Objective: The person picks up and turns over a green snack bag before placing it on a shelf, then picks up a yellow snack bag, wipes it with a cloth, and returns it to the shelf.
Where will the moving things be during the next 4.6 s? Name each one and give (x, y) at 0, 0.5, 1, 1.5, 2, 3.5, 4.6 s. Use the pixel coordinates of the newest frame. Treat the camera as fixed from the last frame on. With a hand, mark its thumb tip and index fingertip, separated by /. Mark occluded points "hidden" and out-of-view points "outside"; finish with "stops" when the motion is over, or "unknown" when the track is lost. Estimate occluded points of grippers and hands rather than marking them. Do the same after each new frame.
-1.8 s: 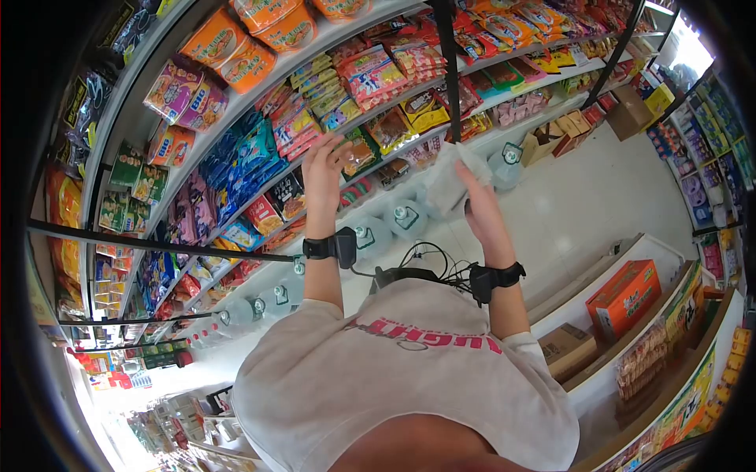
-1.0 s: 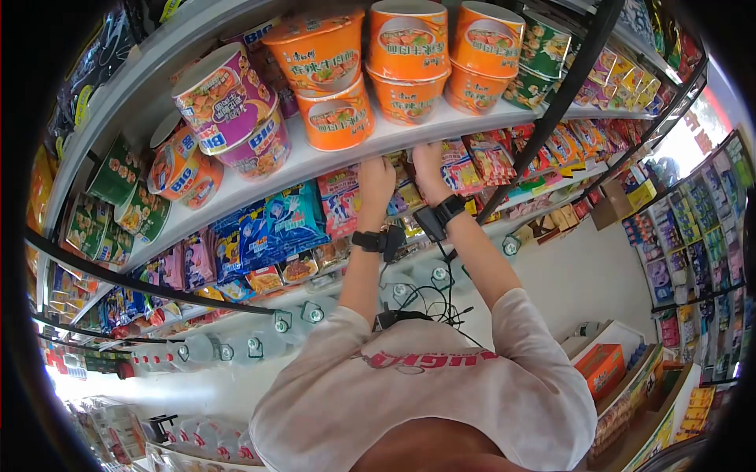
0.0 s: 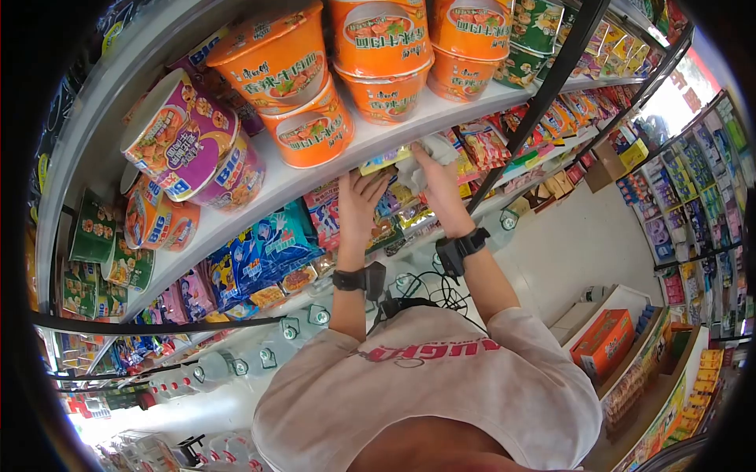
grey-white cleaning cloth: (425, 162) (484, 199) (531, 230) (539, 237) (529, 247) (571, 300) (595, 299)
yellow cartoon snack bag: (387, 159) (420, 189) (479, 197) (489, 198) (476, 214) (539, 318) (566, 279)
yellow cartoon snack bag: hidden (387, 178) (428, 197) (399, 193) (389, 193) stops
left hand: (344, 171)/(365, 166) (407, 195)/(402, 182) (445, 225)/(439, 203) (398, 212)/(405, 205) (402, 219)/(417, 218) (552, 319)/(556, 302) (561, 253)/(567, 253)
right hand: (418, 144)/(420, 135) (463, 199)/(465, 188) (513, 222)/(514, 214) (523, 227)/(525, 219) (514, 237)/(513, 229) (568, 297)/(569, 281) (603, 290)/(587, 277)

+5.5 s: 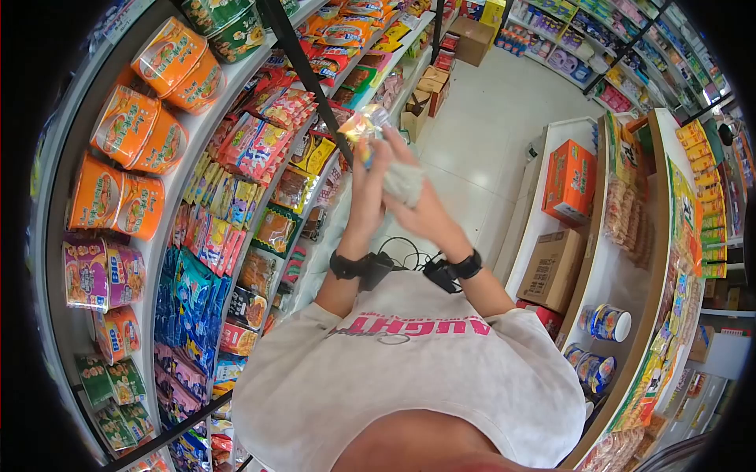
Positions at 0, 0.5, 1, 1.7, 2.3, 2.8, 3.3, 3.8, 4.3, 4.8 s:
grey-white cleaning cloth: (403, 183) (436, 150) (437, 159) (467, 140) (468, 142) (397, 165) (406, 161) (467, 142) (468, 156) (424, 173)
yellow cartoon snack bag: (365, 136) (364, 153) (365, 150) (410, 171) (416, 171) (413, 174) (394, 141) (417, 152) (429, 129) (384, 148)
left hand: (373, 143)/(377, 129) (312, 137)/(345, 120) (336, 135)/(352, 125) (398, 153)/(397, 133) (387, 141)/(414, 136) (364, 131)/(402, 125) (366, 127)/(397, 122) (377, 124)/(408, 119) (386, 131)/(371, 116) (359, 125)/(392, 120)
right hand: (383, 187)/(379, 149) (417, 155)/(413, 137) (418, 158)/(413, 151) (444, 127)/(436, 129) (449, 134)/(458, 115) (381, 160)/(376, 134) (388, 166)/(390, 133) (455, 127)/(443, 124) (440, 154)/(447, 133) (410, 185)/(407, 147)

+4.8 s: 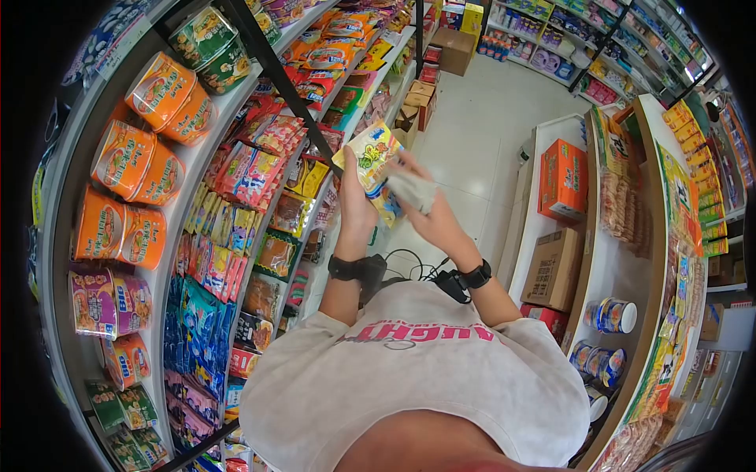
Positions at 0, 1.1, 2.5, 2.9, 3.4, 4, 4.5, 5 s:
grey-white cleaning cloth: (411, 189) (439, 196) (500, 185) (532, 213) (650, 271) (680, 343) (682, 311) (593, 202)
yellow cartoon snack bag: (372, 168) (379, 173) (419, 169) (497, 194) (640, 224) (693, 303) (695, 284) hidden
left hand: (346, 148)/(377, 139) (334, 151)/(365, 140) (425, 187)/(417, 172) (481, 199)/(476, 184) (627, 227)/(624, 210) (685, 316)/(700, 304) (655, 232)/(656, 223) (394, 173)/(435, 139)
right hand: (399, 202)/(392, 166) (421, 201)/(417, 191) (492, 172)/(480, 172) (517, 218)/(510, 211) (646, 264)/(651, 254) (685, 338)/(686, 338) (682, 310)/(689, 306) (611, 200)/(607, 192)

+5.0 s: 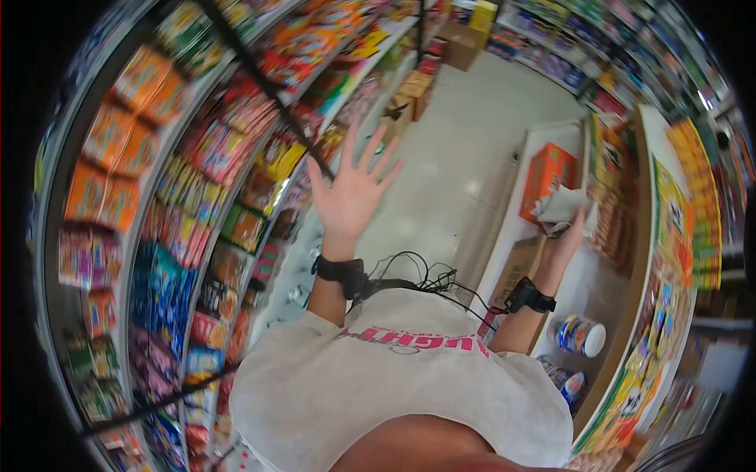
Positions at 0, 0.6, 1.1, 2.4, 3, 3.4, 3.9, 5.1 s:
grey-white cleaning cloth: (560, 208) (440, 154) (311, 184) hidden hidden hidden (188, 159) (345, 165)
yellow cartoon snack bag: hidden hidden hidden hidden hidden hidden (172, 188) (302, 165)
left hand: (307, 156)/(359, 124) (250, 200)/(274, 172) (225, 246)/(229, 231) (179, 192)/(160, 182) (177, 188)/(163, 181) (182, 194)/(165, 182) (154, 212)/(165, 200) (279, 157)/(297, 148)
right hand: (580, 207)/(578, 198) (447, 138)/(441, 133) (307, 167)/(303, 166) (170, 167)/(173, 158) (176, 162)/(177, 152) (170, 166)/(173, 154) (176, 170)/(176, 160) (328, 171)/(330, 158)

